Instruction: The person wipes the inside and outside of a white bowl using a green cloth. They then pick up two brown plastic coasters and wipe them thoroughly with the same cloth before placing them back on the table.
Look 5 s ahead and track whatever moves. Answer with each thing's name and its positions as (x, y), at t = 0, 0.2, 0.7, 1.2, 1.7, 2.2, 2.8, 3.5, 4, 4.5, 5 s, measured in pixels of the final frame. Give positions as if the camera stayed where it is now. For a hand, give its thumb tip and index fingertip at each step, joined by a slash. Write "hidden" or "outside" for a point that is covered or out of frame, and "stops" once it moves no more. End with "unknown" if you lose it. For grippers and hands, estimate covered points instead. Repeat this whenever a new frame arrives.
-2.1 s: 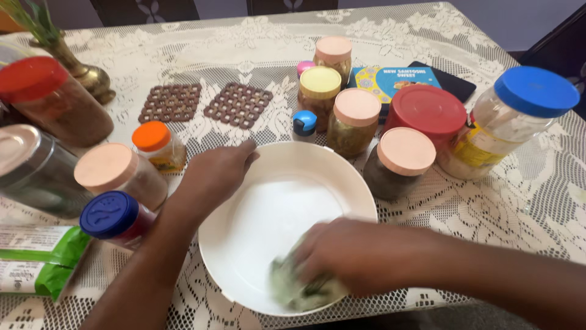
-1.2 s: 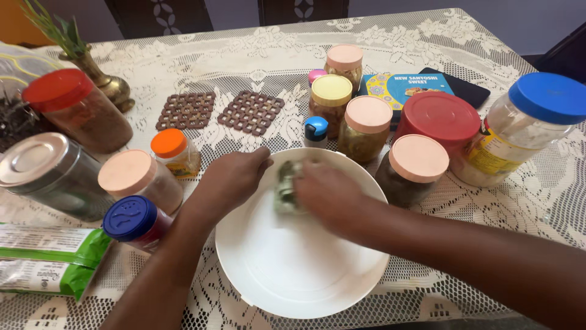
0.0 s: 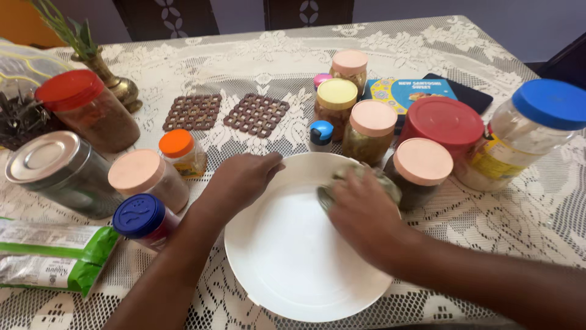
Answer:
white bowl: (312, 237) (316, 233) (319, 234) (318, 237) (324, 239) (340, 244) (338, 233) stops
green cloth: (357, 186) (358, 181) (389, 180) (295, 248) (315, 232) (352, 288) (323, 270) (302, 271) (342, 191) (375, 227) (370, 219)
left hand: (281, 169)/(276, 167) (283, 163)/(276, 163) (281, 167)/(275, 166) (280, 170)/(270, 171) (327, 269)/(328, 210) (365, 279)/(383, 245) (306, 317)/(321, 264) (290, 299)/(298, 271) (333, 207)/(331, 189) (366, 263)/(391, 226) (360, 234)/(375, 203)
right hand: (351, 222)/(340, 200) (349, 217)/(350, 202) (369, 216)/(374, 191) (317, 244)/(291, 219) (393, 317)/(398, 276) outside/(405, 302) (385, 322)/(398, 300) (382, 320)/(395, 299) (384, 320)/(397, 300) stops

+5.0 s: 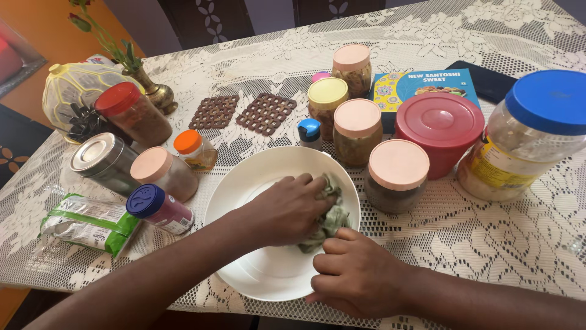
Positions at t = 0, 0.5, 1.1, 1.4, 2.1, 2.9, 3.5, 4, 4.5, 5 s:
green cloth: (328, 215) (336, 218) (329, 210) (326, 218) (323, 219) (260, 237) (320, 198) (276, 231) (276, 227) (316, 197)
left hand: (316, 228)/(335, 200) (319, 241)/(338, 205) (314, 225)/(325, 201) (323, 252)/(333, 233) (324, 255)/(336, 232) (244, 245)/(234, 237) (315, 205)/(332, 183) (257, 252)/(284, 222) (263, 265)/(276, 208) (307, 219)/(319, 187)
right hand: (315, 304)/(331, 290) (313, 304)/(330, 288) (315, 305)/(332, 289) (315, 306)/(332, 290) (314, 308)/(333, 292) (310, 303)/(331, 289) (316, 304)/(335, 287) (324, 302)/(334, 271) (320, 292)/(336, 266) (318, 291)/(336, 268)

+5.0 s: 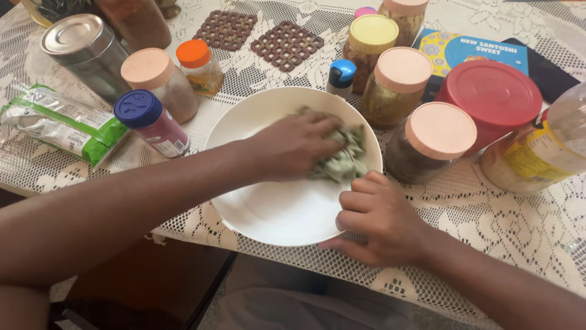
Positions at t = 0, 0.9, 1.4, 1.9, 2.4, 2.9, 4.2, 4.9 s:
white bowl: (293, 166) (299, 165) (301, 168) (304, 168) (301, 169) (306, 170) stops
green cloth: (339, 154) (321, 136) (313, 224) (283, 167) (339, 165) (271, 176) (326, 176) (283, 211)
left hand: (323, 175)/(344, 143) (307, 144)/(311, 126) (316, 219)/(332, 202) (282, 173)/(278, 154) (324, 175)/(326, 154) (255, 190)/(249, 169) (304, 207)/(343, 196) (245, 219)/(280, 208)

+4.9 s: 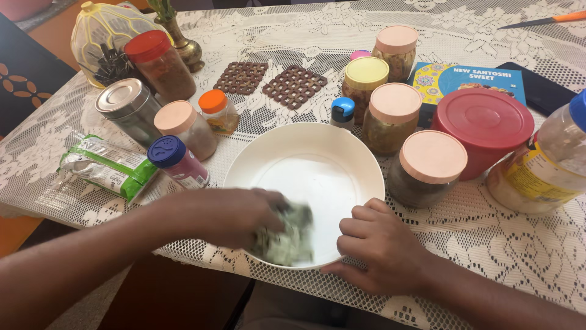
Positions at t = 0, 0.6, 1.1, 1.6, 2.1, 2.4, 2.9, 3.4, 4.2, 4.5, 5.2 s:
white bowl: (304, 195) (301, 196) (296, 199) (293, 199) (280, 207) (272, 218) (287, 200) (287, 200) (272, 209) (272, 203) (267, 200)
green cloth: (287, 235) (314, 159) (304, 258) (316, 237) (287, 267) (271, 277) (271, 249) (267, 249) (262, 255) (244, 244) (258, 249)
left hand: (252, 242)/(284, 232) (298, 173)/(302, 165) (280, 269)/(301, 251) (306, 238)/(321, 207) (298, 312)/(283, 264) (260, 308)/(255, 281) (288, 277)/(266, 252) (257, 260)/(254, 258) (251, 262)/(251, 257) (234, 248)/(231, 248) (262, 260)/(252, 263)
right hand: (328, 277)/(353, 257) (327, 277)/(354, 259) (330, 276)/(342, 253) (335, 277)/(332, 252) (337, 279)/(340, 260) (337, 281)/(328, 242) (299, 277)/(319, 263) (312, 280)/(331, 261) (306, 282)/(315, 258) (330, 265)/(335, 245) (325, 261)/(323, 251)

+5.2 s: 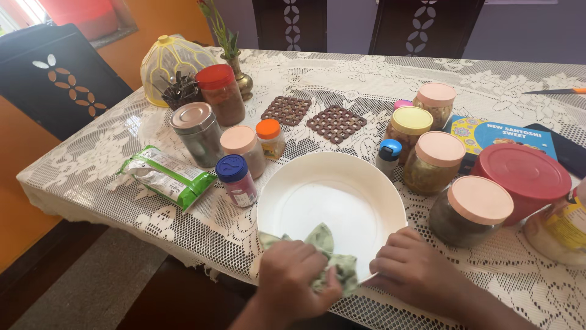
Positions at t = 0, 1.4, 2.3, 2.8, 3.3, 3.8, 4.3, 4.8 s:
green cloth: (325, 258) (329, 258) (332, 258) (313, 270) (326, 272) (315, 269) (330, 267) (335, 266)
left hand: (329, 269)/(319, 271) (341, 270)/(326, 273) (320, 289)/(329, 254) (304, 262)/(296, 259) (315, 272)/(307, 263) (301, 270)/(299, 261) (321, 272)/(310, 270) (323, 271)/(315, 268)
right hand: (376, 282)/(377, 271) (368, 296)/(374, 279) (366, 287)/(377, 273) (384, 279)/(377, 245) (372, 292)/(371, 267) (364, 287)/(363, 257) (363, 288)/(363, 268) (365, 296)/(363, 272)

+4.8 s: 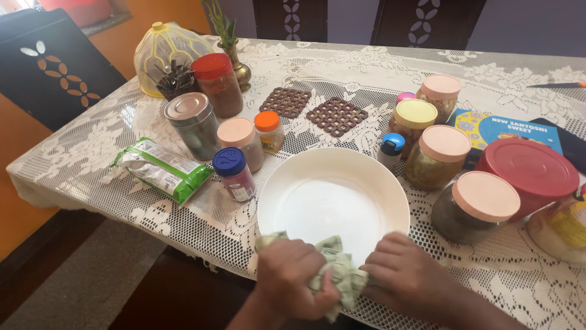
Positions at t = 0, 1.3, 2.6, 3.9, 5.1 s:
white bowl: (333, 215) (330, 224) (322, 205) (325, 209) (316, 212)
green cloth: (334, 270) (310, 270) (300, 244) (318, 256) (265, 241)
left hand: (322, 275)/(314, 271) (296, 273)/(298, 265) (287, 240)/(285, 238) (311, 268)/(306, 263) (239, 218)/(253, 219)
right hand: (366, 299)/(364, 274) (389, 282)/(377, 254) (370, 264)/(366, 248) (357, 280)/(357, 265) (373, 262)/(371, 249)

